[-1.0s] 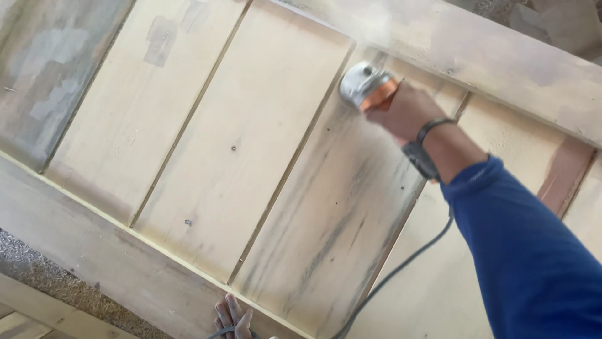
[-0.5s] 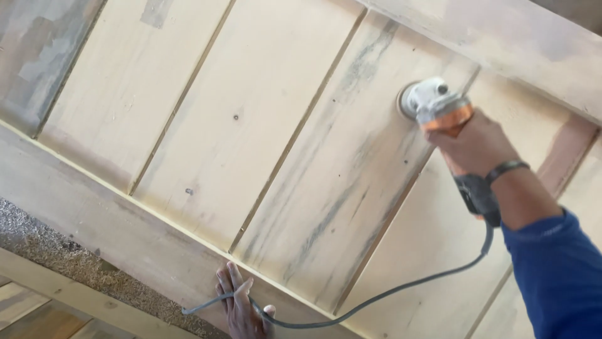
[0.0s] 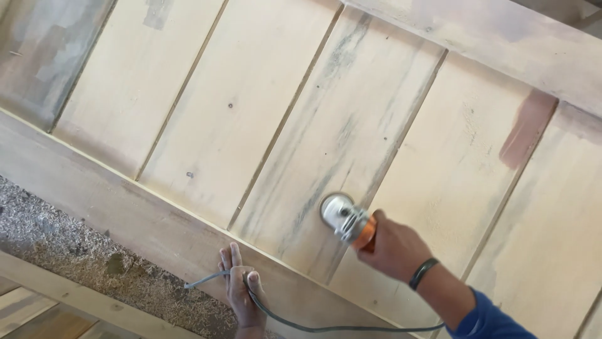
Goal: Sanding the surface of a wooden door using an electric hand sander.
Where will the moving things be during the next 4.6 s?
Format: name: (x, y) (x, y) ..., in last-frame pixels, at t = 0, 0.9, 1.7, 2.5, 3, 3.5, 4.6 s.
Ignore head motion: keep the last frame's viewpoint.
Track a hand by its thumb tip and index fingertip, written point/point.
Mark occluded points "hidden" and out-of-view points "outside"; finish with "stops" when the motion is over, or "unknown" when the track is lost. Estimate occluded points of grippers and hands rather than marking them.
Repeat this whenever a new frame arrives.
orange and silver corded electric sander: (361, 232) (465, 241) (301, 246) (298, 258) (363, 306) (391, 333) (342, 304)
left hand: (254, 271)/(249, 265) (282, 290)/(263, 275) (287, 292)/(268, 280) (292, 292)/(271, 281) (300, 304)/(278, 295) (311, 323)/(284, 315) (312, 322)/(286, 310)
right hand: (358, 250)/(375, 227) (444, 250)/(463, 232) (294, 267)/(316, 242) (290, 279)/(311, 250) (353, 327)/(374, 300) outside/(403, 323) (340, 326)/(359, 298)

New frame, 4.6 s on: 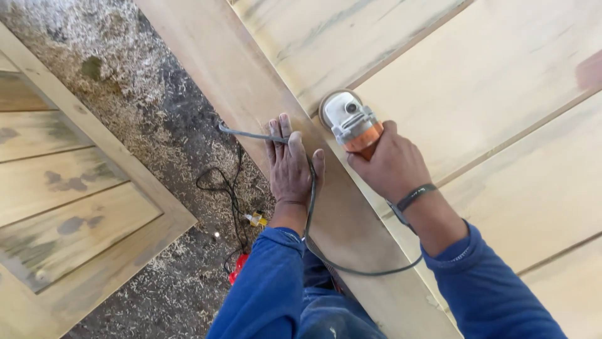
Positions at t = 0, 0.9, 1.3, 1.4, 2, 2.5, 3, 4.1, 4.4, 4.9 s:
orange and silver corded electric sander: (362, 137) (433, 233) (491, 176) (506, 162) (573, 75) (454, 150) (461, 182) (420, 195) (542, 120) (392, 170)
left hand: (321, 150)/(299, 132) (337, 170)/(320, 148) (338, 170)/(320, 151) (339, 171)/(320, 150) (339, 174)/(322, 154) (335, 175)/(321, 155) (336, 175)/(321, 156) (337, 178)/(321, 159) (340, 180)/(322, 162) (341, 182)/(319, 156)
right hand: (352, 156)/(381, 139) (419, 245)/(447, 225) (472, 192)/(503, 179) (485, 178)/(517, 169) (545, 85)/(564, 89) (443, 165)/(472, 150) (450, 207)/(471, 184) (420, 212)/(435, 187) (513, 136)/(543, 131) (396, 188)/(413, 164)

